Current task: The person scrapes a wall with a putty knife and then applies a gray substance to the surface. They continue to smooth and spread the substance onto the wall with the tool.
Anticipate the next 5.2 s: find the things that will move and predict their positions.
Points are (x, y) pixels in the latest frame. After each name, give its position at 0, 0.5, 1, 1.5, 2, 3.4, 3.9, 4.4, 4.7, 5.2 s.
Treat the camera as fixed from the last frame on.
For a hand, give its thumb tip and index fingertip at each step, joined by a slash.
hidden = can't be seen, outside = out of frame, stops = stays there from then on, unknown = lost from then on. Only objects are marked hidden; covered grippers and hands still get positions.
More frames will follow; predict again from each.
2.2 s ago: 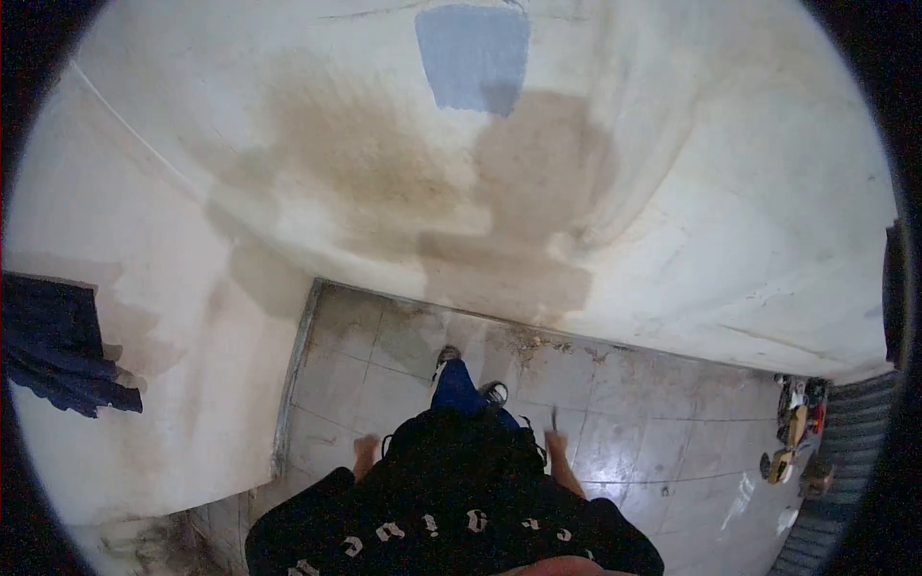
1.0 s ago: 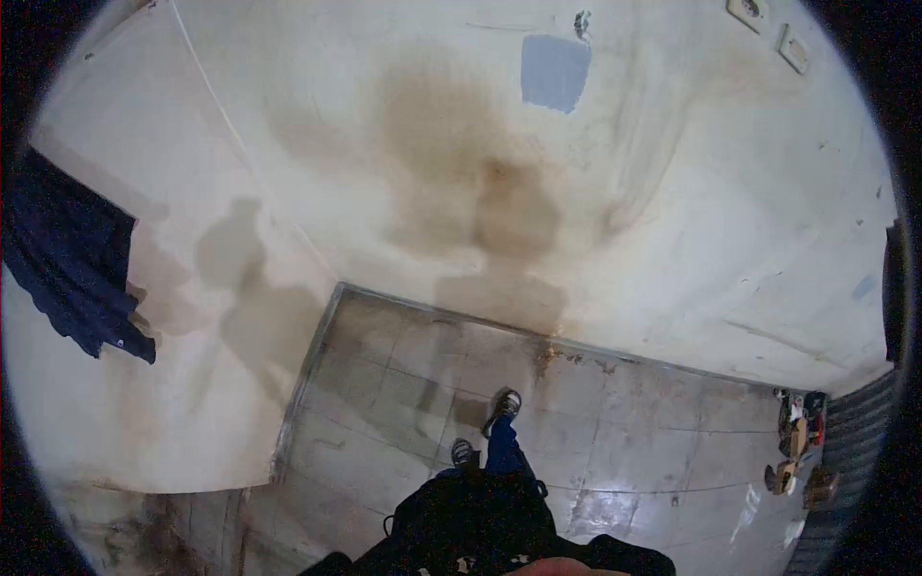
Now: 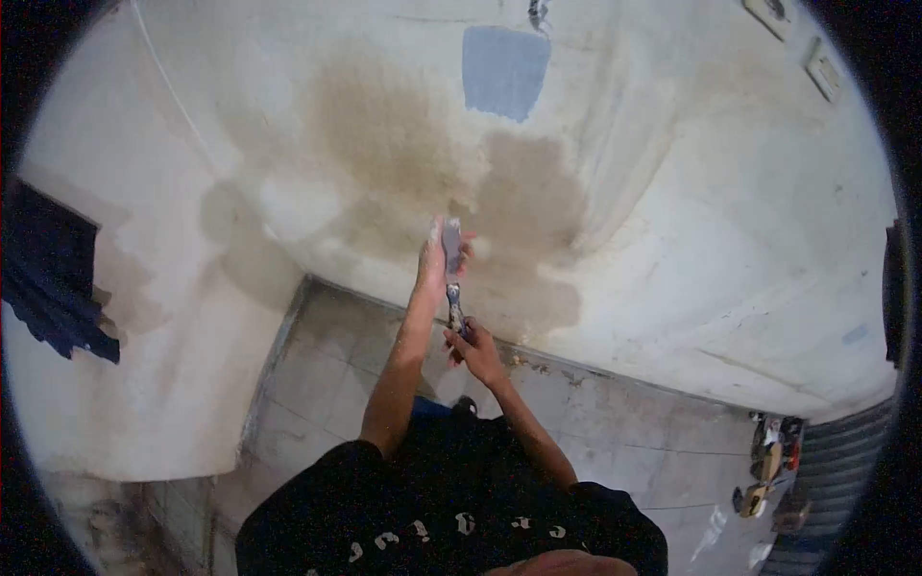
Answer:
metal putty knife with dark handle: (452, 285) (490, 205) (509, 178) (505, 174) (506, 171) (512, 159) (503, 175) (500, 187) stops
left hand: (436, 216)/(471, 238) (491, 144)/(516, 167) (529, 127)/(541, 149) (525, 122)/(530, 148) (527, 121)/(529, 145) (526, 115)/(528, 139) (524, 122)/(526, 145) (519, 135)/(520, 158) (519, 139)/(519, 162) (526, 135)/(524, 159)
right hand: (448, 332)/(453, 333) (482, 238)/(497, 219) (502, 206)/(517, 185) (494, 200)/(509, 184) (494, 197)/(507, 180) (495, 189)/(510, 172) (494, 198)/(507, 182) (488, 210)/(502, 192) (488, 214)/(501, 198) (489, 207)/(502, 193)

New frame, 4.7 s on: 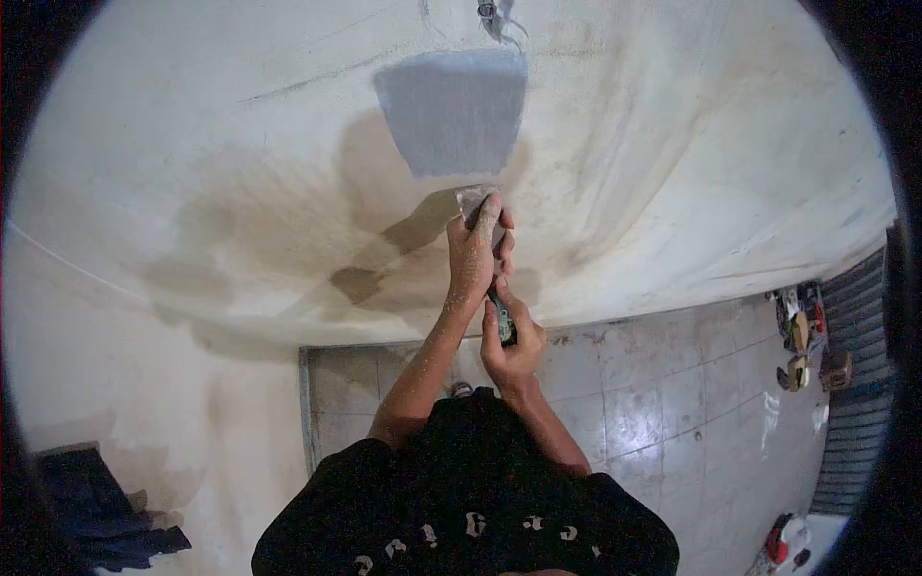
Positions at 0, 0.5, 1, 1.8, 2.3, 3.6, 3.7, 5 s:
metal putty knife with dark handle: (496, 271) (497, 263) (495, 267) (496, 262) (498, 253) (504, 246) (512, 228) (609, 451)
left hand: (497, 194)/(506, 223) (505, 188)/(512, 219) (505, 192)/(509, 224) (504, 191)/(508, 224) (504, 178)/(509, 211) (508, 157)/(517, 193) (509, 154)/(520, 190) (387, 512)/(395, 512)
right hand: (494, 304)/(501, 279) (492, 297)/(500, 272) (488, 300)/(496, 274) (488, 301)/(497, 273) (491, 289)/(500, 265) (502, 274)/(511, 244) (504, 276)/(514, 244) (594, 451)/(598, 453)

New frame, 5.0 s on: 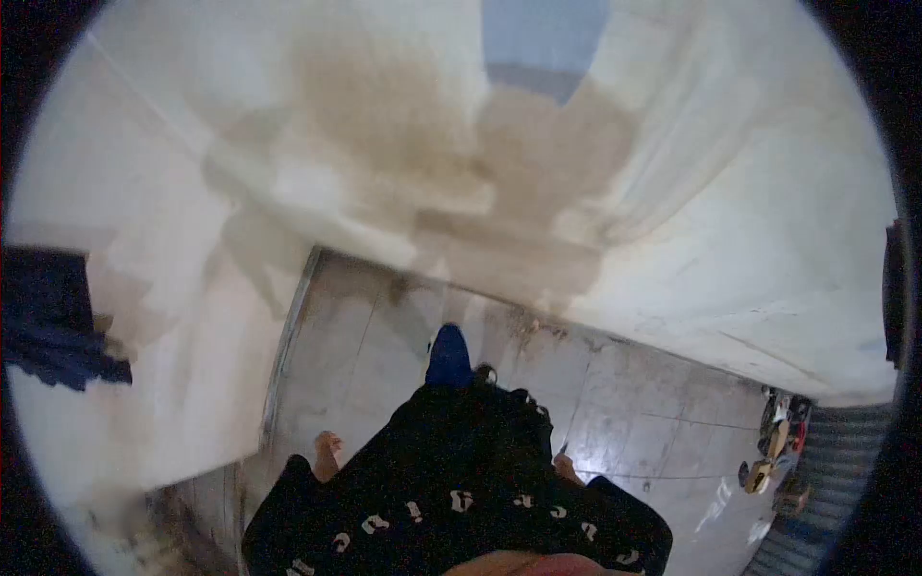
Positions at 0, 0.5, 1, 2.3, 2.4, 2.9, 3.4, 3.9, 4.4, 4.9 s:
metal putty knife with dark handle: (563, 452) (493, 278) (468, 155) (462, 148) (459, 157) stops
left hand: (334, 422)/(341, 425) (404, 309)/(411, 315) (465, 99)/(495, 107) (474, 87)/(494, 112) (473, 90)/(493, 117) (473, 92)/(486, 121) (472, 82)/(482, 113) (474, 96)/(481, 124) (474, 90)/(480, 121) (473, 98)/(478, 127)
right hand: (550, 446)/(552, 450) (497, 292)/(501, 289) (472, 191)/(485, 169) (461, 177)/(472, 160) (460, 182)/(470, 167) (459, 188)/(468, 175) (458, 178)/(470, 166) (458, 190)/(470, 177) stops

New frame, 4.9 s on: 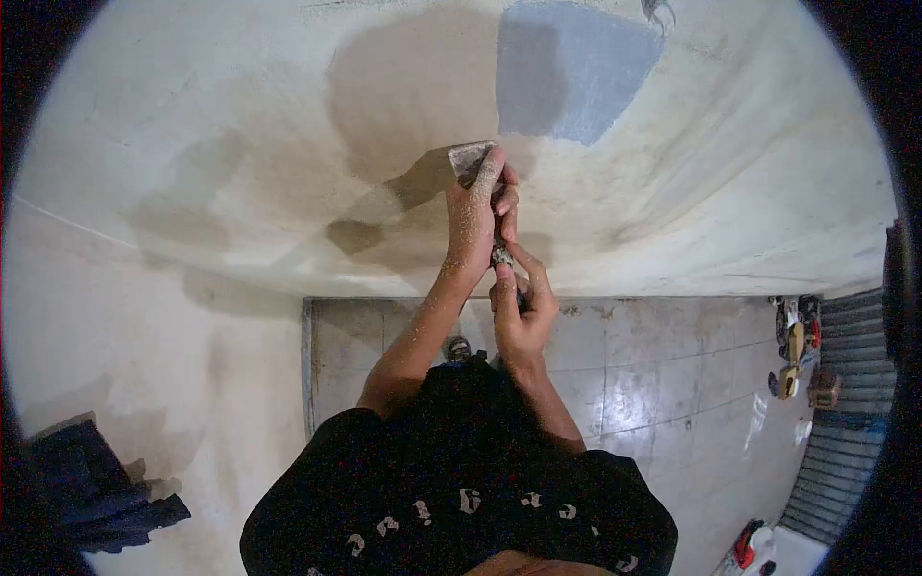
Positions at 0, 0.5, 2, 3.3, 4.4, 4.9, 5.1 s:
left hand: (500, 151)/(511, 185) (504, 137)/(515, 173) (504, 129)/(515, 167) (505, 128)/(512, 168) (500, 135)/(508, 171) stops
right hand: (503, 270)/(509, 246) (507, 262)/(512, 238) (505, 257)/(509, 233) (503, 249)/(509, 223) (496, 256)/(505, 231) stops

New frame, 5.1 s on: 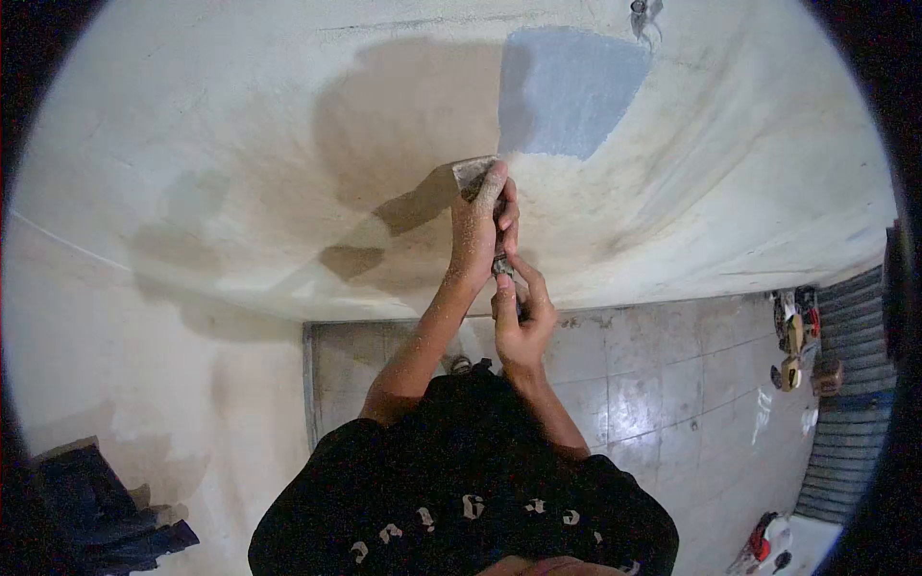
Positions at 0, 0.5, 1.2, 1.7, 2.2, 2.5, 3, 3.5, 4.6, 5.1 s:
metal putty knife with dark handle: (498, 242) (506, 223) (503, 236) (500, 243) (499, 246) (500, 244) (498, 238) (503, 237) (497, 271) (523, 329)
left hand: (501, 164)/(510, 200) (508, 142)/(519, 183) (503, 155)/(514, 191) (503, 154)/(510, 193) (500, 171)/(508, 204) (500, 170)/(509, 204) (504, 157)/(510, 194) (509, 151)/(517, 188) (496, 223)/(501, 240) (372, 431)/(369, 433)
right hand: (502, 280)/(508, 256) (508, 265)/(515, 240) (509, 273)/(513, 251) (506, 272)/(510, 250) (503, 279)/(508, 257) (504, 283)/(511, 258) (503, 273)/(509, 250) (507, 271)/(512, 247) (501, 295)/(510, 280) (561, 480)/(565, 476)

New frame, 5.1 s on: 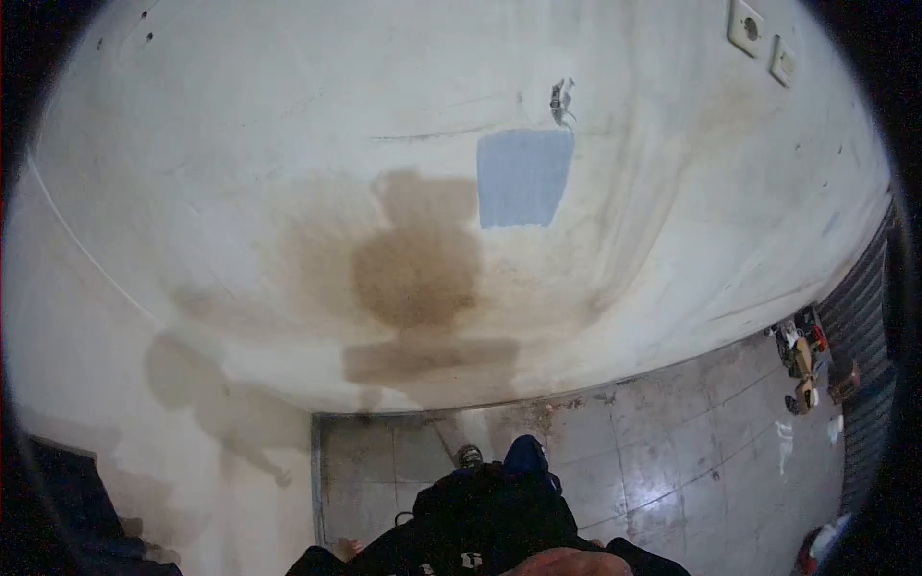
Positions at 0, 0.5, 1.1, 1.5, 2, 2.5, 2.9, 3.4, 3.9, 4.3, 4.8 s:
metal putty knife with dark handle: (521, 387) (541, 426) (586, 545) (583, 546) (539, 507) (618, 319) (528, 279) (527, 271) (500, 300) stops
left hand: (379, 504)/(377, 508) (449, 459)/(455, 457) (555, 516)/(565, 517) (551, 514)/(561, 514) (504, 482)/(511, 483) (437, 362)/(443, 371) (492, 341)/(494, 343) (472, 257)/(494, 251) (486, 247)/(507, 254) (486, 241)/(504, 244) (489, 233)/(507, 238)
right hand: (579, 542)/(584, 539) (537, 445)/(537, 446) (603, 562)/(596, 564) (591, 564)/(593, 565) (552, 523)/(553, 523) (620, 347)/(617, 353) (558, 303)/(559, 297) (553, 294)/(545, 296) (505, 334)/(506, 321) (510, 331)/(517, 303) (507, 328)/(513, 302)

